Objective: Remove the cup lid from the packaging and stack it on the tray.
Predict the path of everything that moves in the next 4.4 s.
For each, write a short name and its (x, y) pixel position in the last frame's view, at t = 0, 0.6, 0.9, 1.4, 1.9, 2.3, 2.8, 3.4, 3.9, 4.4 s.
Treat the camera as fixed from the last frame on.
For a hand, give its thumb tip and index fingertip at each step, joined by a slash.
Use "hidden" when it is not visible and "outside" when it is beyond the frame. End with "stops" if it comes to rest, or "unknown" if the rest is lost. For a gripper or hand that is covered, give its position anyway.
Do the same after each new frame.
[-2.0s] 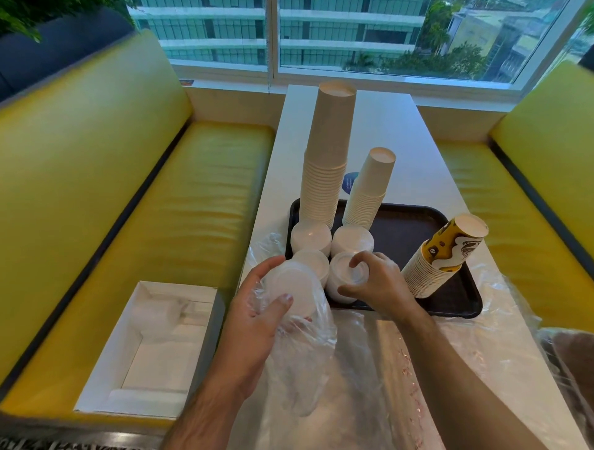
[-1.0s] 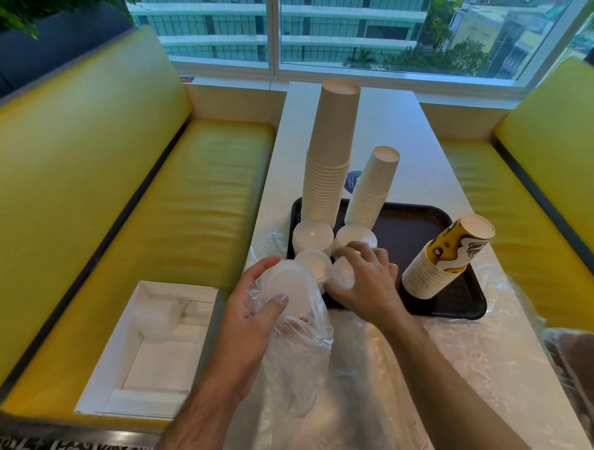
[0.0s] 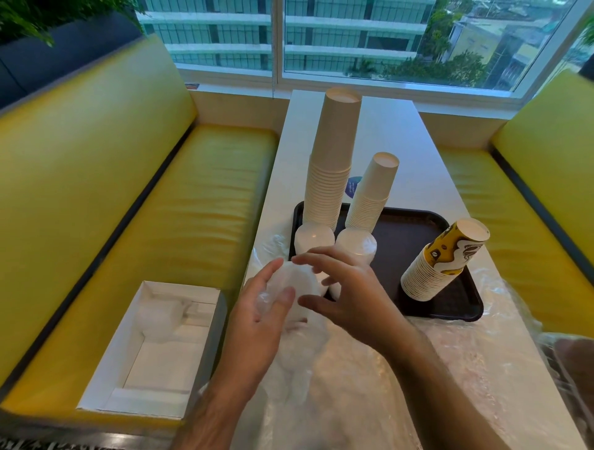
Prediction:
clear plastic bag: (294, 341) (300, 348) (300, 353) (310, 359) (312, 354) (307, 345) (305, 343) (306, 344) stops
white plastic cup lid: (293, 286) (304, 302) (315, 307) (328, 306) (345, 292) (370, 266) (355, 269) (354, 271) (358, 286) (358, 286)
left hand: (292, 282)/(284, 252) (284, 284)/(291, 261) (277, 285)/(284, 262) (282, 281)/(289, 261) (287, 280)/(294, 262) (281, 280)/(289, 263) (278, 278)/(285, 261) (280, 279)/(287, 263) (292, 285)/(292, 262) (302, 287)/(302, 266)
right hand: (297, 299)/(290, 256) (303, 300)/(306, 269) (314, 294)/(318, 262) (311, 323)/(313, 296) (325, 312)/(331, 280) (350, 284)/(363, 263) (340, 292)/(349, 268) (339, 291)/(349, 268) (333, 281)/(339, 253) (312, 313)/(307, 270)

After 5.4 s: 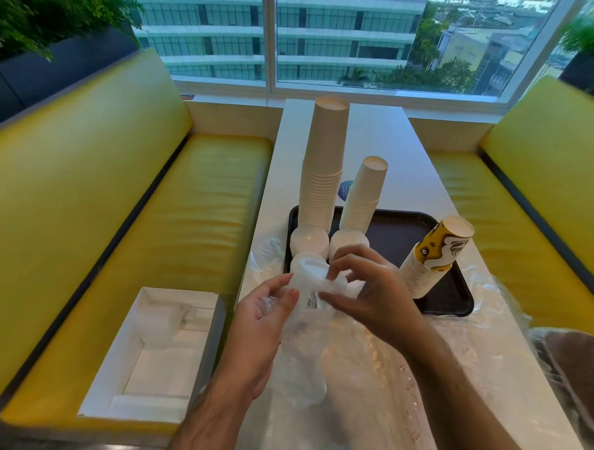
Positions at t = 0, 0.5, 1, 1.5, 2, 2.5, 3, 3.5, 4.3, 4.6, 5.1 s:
clear plastic bag: (301, 345) (307, 345) (307, 321) (303, 317) (305, 320) (309, 335) (323, 349) (319, 355) (316, 327) (318, 330) (312, 343)
white plastic cup lid: (317, 278) (319, 270) (362, 252) (349, 266) (348, 268) (350, 268) (350, 268) (350, 268) hidden hidden hidden
white plastic cup lid: hidden hidden (303, 286) (300, 283) (302, 285) (314, 290) (336, 270) (325, 292) (350, 266) (349, 267) (347, 258)
left hand: (296, 291)/(297, 274) (304, 289)/(305, 278) (294, 287)/(297, 279) (292, 285)/(295, 277) (294, 285)/(297, 277) (313, 293)/(309, 282) (290, 283)/(306, 283) (311, 287)/(315, 283) (302, 295)/(305, 281) (301, 294)/(306, 280) (283, 268)/(305, 279)
right hand: (319, 294)/(325, 278) (309, 300)/(321, 273) (352, 269)/(364, 244) (343, 288)/(352, 260) (340, 289)/(352, 258) (320, 297)/(315, 279) (342, 274)/(342, 259) (320, 322)/(324, 294) (336, 286)/(347, 265) (335, 286)/(347, 263) (350, 289)/(321, 267)

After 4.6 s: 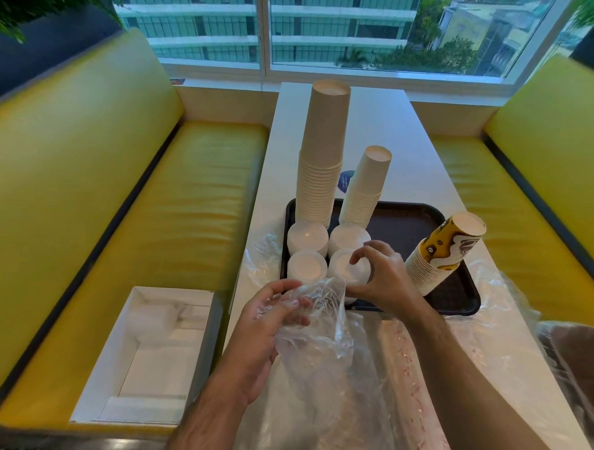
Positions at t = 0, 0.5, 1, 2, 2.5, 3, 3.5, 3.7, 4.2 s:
clear plastic bag: (317, 341) (311, 357) (326, 307) (306, 283) (309, 312) (330, 328) (314, 313) (313, 306) (313, 302)
left hand: (298, 302)/(304, 285) (278, 272)/(302, 284) (308, 317)/(266, 267) (256, 339)/(250, 299) (253, 340)/(273, 305) (239, 340)/(255, 327) (235, 337)/(246, 294) (229, 328)/(243, 288) (232, 373)/(253, 318)
right hand: (335, 287)/(348, 263) (353, 304)/(320, 274) (337, 263)/(347, 242) (347, 302)/(359, 270) (353, 248)/(355, 226) (344, 252)/(348, 235) (416, 285)/(367, 276) (371, 339)/(357, 292) (415, 225)/(401, 223)

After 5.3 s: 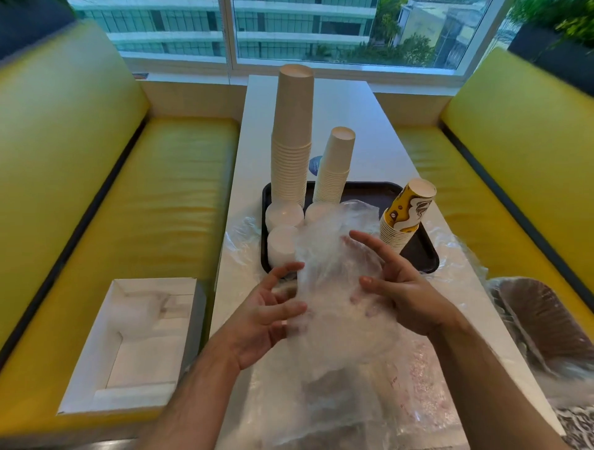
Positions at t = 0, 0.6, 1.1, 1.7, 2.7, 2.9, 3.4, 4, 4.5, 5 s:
clear plastic bag: (340, 283) (320, 303) (316, 326) (323, 345) (324, 319) (316, 341) (309, 346) stops
left hand: (311, 310)/(308, 267) (270, 302)/(279, 277) (295, 403)/(283, 309) (278, 339)/(282, 314) (277, 317)/(270, 286) (276, 324)/(266, 288) (284, 336)/(266, 293) (274, 335)/(263, 301) (285, 346)/(272, 308) (293, 417)/(294, 385)
right hand: (360, 282)/(351, 237) (355, 318)/(357, 248) (343, 324)/(340, 260) (352, 352)/(334, 274) (356, 334)/(350, 268) (342, 340)/(336, 284) (315, 365)/(312, 319) (329, 366)/(321, 330) (315, 318)/(314, 283) (319, 324)/(312, 292)

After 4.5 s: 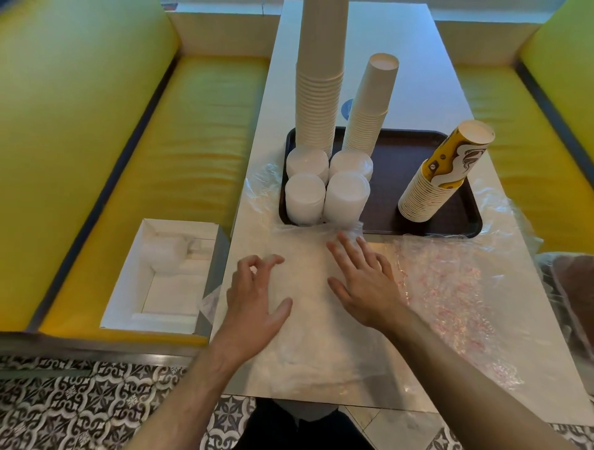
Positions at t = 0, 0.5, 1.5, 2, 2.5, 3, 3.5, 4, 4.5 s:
plastic-wrapped pack of lids: (165, 251) (165, 251) (165, 251) (165, 251) (165, 251) (159, 247) (149, 243) (117, 209) (169, 214)
left hand: (292, 296)/(283, 258) (296, 362)/(300, 333) (282, 309)/(282, 297) (161, 268)/(167, 256) (120, 265)/(114, 258) (120, 270)/(126, 259) (121, 268)/(129, 259) (93, 200)/(124, 209) (143, 187)/(192, 200)
right hand: (328, 273)/(331, 237) (333, 279)/(329, 247) (327, 244)/(311, 233) (207, 223)/(195, 223) (148, 245)/(174, 232) (141, 244)/(169, 237) (136, 245)/(165, 232) (100, 237)/(135, 188) (193, 238)/(145, 197)

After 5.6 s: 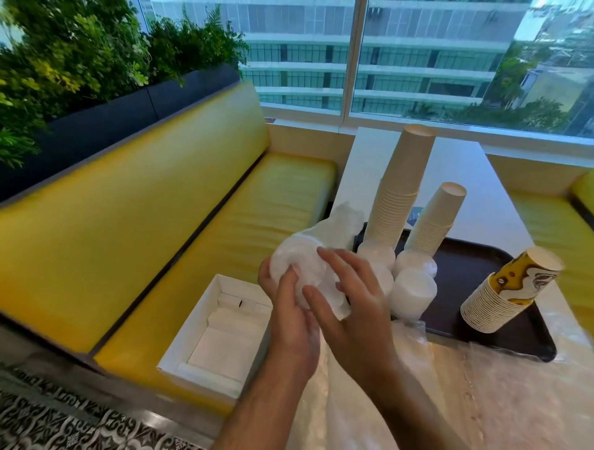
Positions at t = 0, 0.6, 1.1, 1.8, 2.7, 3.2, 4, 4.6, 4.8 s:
plastic-wrapped pack of lids: (304, 264) (288, 261) (327, 262) (318, 262) (306, 261) (278, 268) (276, 268) (299, 275) (309, 275)
left hand: (292, 264)/(283, 251) (263, 254)/(257, 245) (303, 257)/(304, 238) (274, 246)/(266, 231) (322, 274)/(301, 253) (278, 259)/(274, 249) (280, 261)/(281, 265) (309, 279)/(310, 269) (306, 264)/(303, 259)
right hand: (310, 285)/(320, 250) (324, 288)/(334, 259) (329, 268)/(331, 250) (311, 284)/(325, 237) (302, 287)/(316, 245) (303, 315)/(310, 265) (293, 301)/(282, 290) (316, 256)/(313, 242) (325, 259)/(327, 245)

